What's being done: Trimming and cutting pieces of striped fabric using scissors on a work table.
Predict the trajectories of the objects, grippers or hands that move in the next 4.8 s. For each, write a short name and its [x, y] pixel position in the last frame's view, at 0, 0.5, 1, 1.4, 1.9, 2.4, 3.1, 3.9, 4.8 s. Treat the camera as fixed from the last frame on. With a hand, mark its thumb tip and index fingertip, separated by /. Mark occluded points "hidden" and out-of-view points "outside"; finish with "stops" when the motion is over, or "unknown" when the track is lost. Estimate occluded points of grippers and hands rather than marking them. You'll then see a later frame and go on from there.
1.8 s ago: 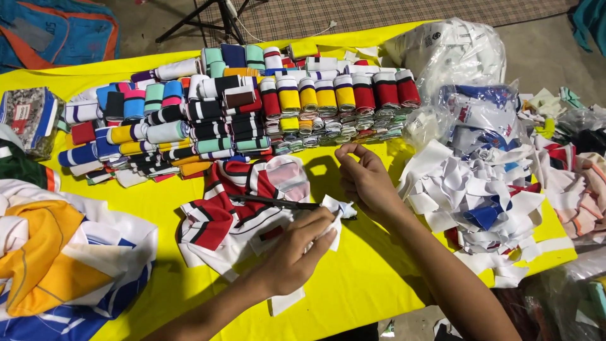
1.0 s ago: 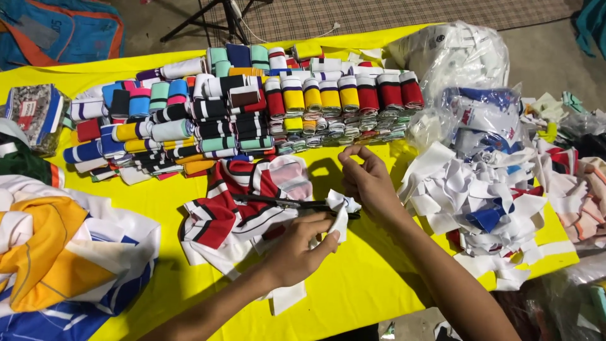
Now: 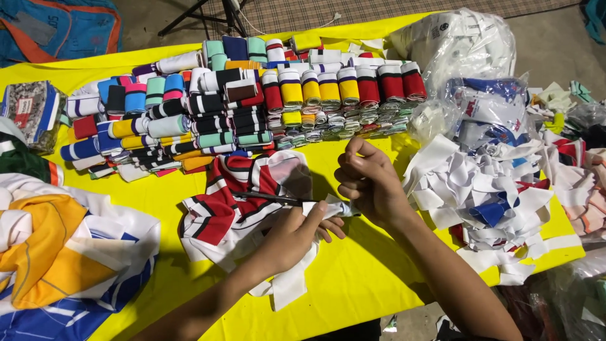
large black scissors: [287, 200] [287, 200] [287, 200] [287, 200] [287, 200] [282, 211] [267, 213] [324, 261] [306, 234]
knotted white cloth strip: [331, 207] [335, 209] [338, 205] [339, 202] [339, 214] [340, 223] [333, 231] [330, 247] [353, 227]
left hand: [339, 198]/[337, 232] [331, 211]/[325, 237] [326, 239]/[326, 244] [330, 221]/[325, 233] [332, 235]/[331, 239] [336, 244]/[330, 246] [327, 243]/[325, 231] [321, 266]/[336, 235] [306, 281]/[288, 221]
right hand: [351, 158]/[350, 157] [330, 145]/[329, 142] [317, 139]/[321, 139] [326, 137]/[327, 144] [343, 207]/[340, 218] [348, 223]/[331, 235] [320, 254]/[318, 249] [303, 266]/[302, 263] [317, 251]/[331, 258]

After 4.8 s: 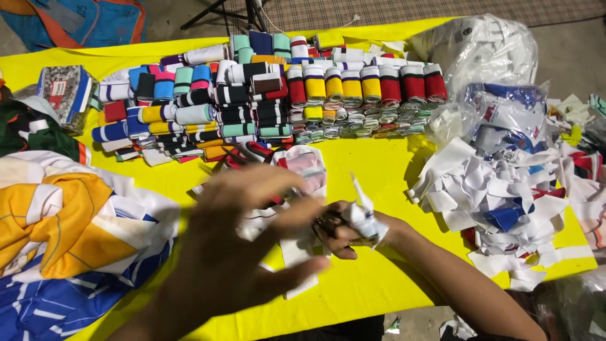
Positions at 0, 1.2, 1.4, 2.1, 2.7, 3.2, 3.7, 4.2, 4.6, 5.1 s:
large black scissors: [322, 223] [349, 176] [344, 176] [339, 169] [345, 177] [344, 166] [344, 169] [343, 171] [364, 183] [362, 180]
red, white and black striped fabric: [270, 170] [236, 190] [238, 191] [251, 187] [238, 181] [235, 180] [245, 183] [245, 184] [263, 190] [273, 188]
knotted white cloth strip: [365, 221] [394, 219] [382, 219] [378, 212] [401, 215] [388, 207] [384, 212] [380, 216] [372, 220] [374, 218]
left hand: [327, 260]/[313, 201] [179, 180]/[201, 182] [200, 185]/[208, 164] [240, 176]/[237, 154] [181, 152]/[198, 179] [228, 194]/[237, 169] [252, 200]/[243, 164] [242, 204]/[219, 150] [362, 237]/[335, 160] [360, 219]/[349, 170]
right hand: [329, 241]/[342, 250] [389, 212]/[386, 183] [384, 212]/[383, 180] [385, 203]/[373, 163] [394, 204]/[381, 180] [395, 199]/[382, 163] [395, 204]/[382, 165] [389, 210]/[390, 184] [378, 215]/[378, 172] [377, 218]/[376, 176]

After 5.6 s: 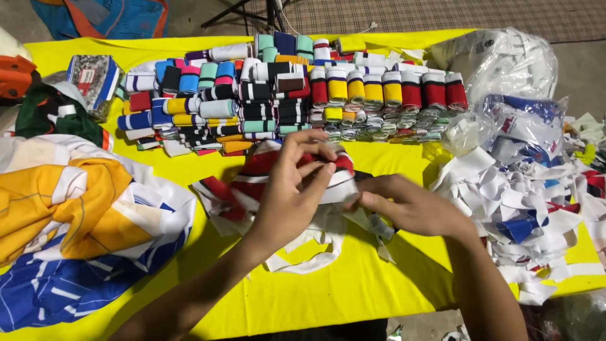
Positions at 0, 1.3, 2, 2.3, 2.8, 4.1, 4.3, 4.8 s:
red, white and black striped fabric: [284, 185] [262, 148] [244, 139] [264, 157] [270, 165] [279, 178] [256, 170] [218, 154]
left hand: [332, 169]/[326, 137] [235, 133]/[243, 88] [234, 124]/[187, 52] [259, 135]/[218, 60] [263, 132]/[254, 91] [244, 158]/[242, 159] [190, 116]/[176, 101] [164, 104]/[113, 46]
right hand: [355, 195]/[343, 209] [355, 161]/[336, 160] [360, 158]/[359, 150] [411, 134]/[407, 138] [362, 174]/[344, 182] [304, 190]/[310, 180] [320, 187]/[326, 188] [309, 234]/[310, 229]

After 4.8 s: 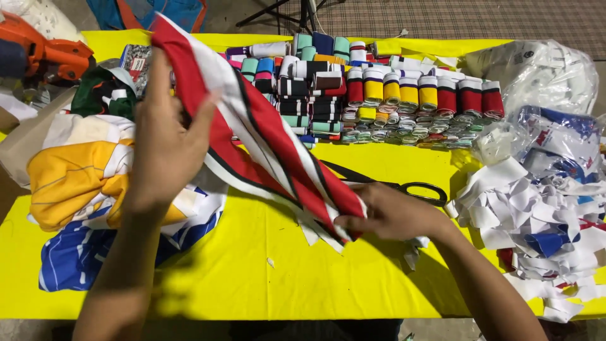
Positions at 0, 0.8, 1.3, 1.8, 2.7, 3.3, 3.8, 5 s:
large black scissors: [379, 185] [379, 185] [379, 185] [374, 193] [360, 168] [314, 169] [317, 163] [357, 168]
red, white and black striped fabric: [260, 142] [309, 161] [319, 165] [309, 164] [345, 172] [360, 172] [358, 173] [363, 178]
knotted white cloth strip: [415, 246] [415, 246] [415, 246] [403, 240] [384, 229] [363, 214] [364, 219] [395, 238]
left hand: [218, 91]/[181, 35] [284, 165]/[249, 136] [292, 182]/[262, 148] [284, 177]/[248, 142] [344, 215]/[345, 199] [333, 197]/[332, 194] [329, 200]/[327, 197] [331, 191]/[335, 201]
right hand: [338, 227]/[336, 223] [408, 157]/[424, 122] [372, 195]/[376, 181] [391, 203]/[385, 192] [364, 168]/[353, 167] [358, 222]/[340, 207] [347, 229]/[333, 209] [374, 249]/[342, 220]

